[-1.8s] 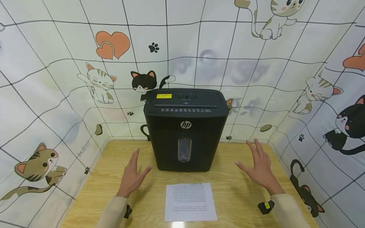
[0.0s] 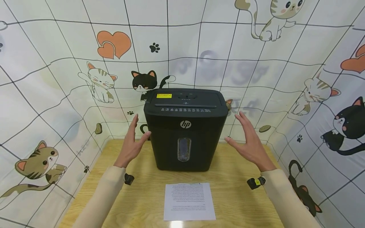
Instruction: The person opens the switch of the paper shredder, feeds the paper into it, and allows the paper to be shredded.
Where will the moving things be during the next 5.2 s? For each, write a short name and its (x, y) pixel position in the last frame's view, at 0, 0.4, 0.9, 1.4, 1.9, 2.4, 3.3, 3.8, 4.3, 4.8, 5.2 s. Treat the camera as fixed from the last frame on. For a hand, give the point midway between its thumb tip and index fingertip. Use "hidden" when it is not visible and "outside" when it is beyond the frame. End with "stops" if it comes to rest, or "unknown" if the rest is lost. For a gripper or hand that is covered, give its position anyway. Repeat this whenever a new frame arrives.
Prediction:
left hand: (145, 123) (144, 116) (147, 108) (147, 96) (158, 83) (176, 81) (185, 88) (187, 89) (188, 90) (187, 90) (185, 94)
right hand: (233, 127) (228, 120) (221, 117) stops

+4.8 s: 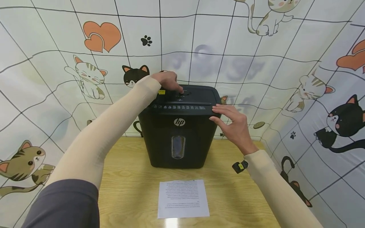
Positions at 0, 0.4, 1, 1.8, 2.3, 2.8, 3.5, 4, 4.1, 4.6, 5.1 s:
left hand: (181, 87) (179, 90) (179, 89) (181, 81) (170, 83) (163, 96) (149, 109) (143, 123) (142, 126) (143, 143) (148, 157)

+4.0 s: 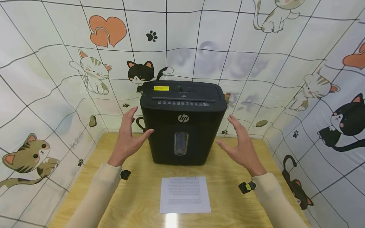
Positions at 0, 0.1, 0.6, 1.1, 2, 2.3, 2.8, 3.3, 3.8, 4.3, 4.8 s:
left hand: (147, 119) (147, 122) (147, 139) (151, 153) (169, 176) (171, 183) (171, 187) (170, 191) (167, 194) (167, 188) (165, 182)
right hand: (226, 130) (225, 135) (221, 148) (219, 156) (203, 178) (200, 182) (198, 187) (197, 189) (198, 191) (202, 186) (205, 182)

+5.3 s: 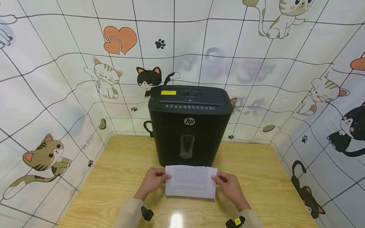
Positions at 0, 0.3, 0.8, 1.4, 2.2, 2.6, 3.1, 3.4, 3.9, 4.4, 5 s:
printed white paper sheet: (190, 182) (192, 174) (192, 164) (192, 161) (194, 136) (194, 125) (195, 109) (195, 97) (193, 86) stops
left hand: (172, 177) (171, 170) (172, 161) (171, 157) (171, 131) (169, 120) (169, 104) (168, 92) (167, 81) (169, 80) (169, 83)
right hand: (215, 178) (217, 170) (219, 161) (219, 158) (225, 134) (226, 122) (227, 105) (227, 93) (225, 81) (223, 80) (221, 84)

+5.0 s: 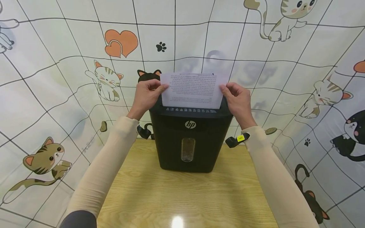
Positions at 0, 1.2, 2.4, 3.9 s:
printed white paper sheet: (193, 91) (192, 96) (192, 99) hidden
left hand: (169, 86) (169, 92) (170, 96) (165, 96)
right hand: (222, 86) (220, 91) (221, 97) (226, 101)

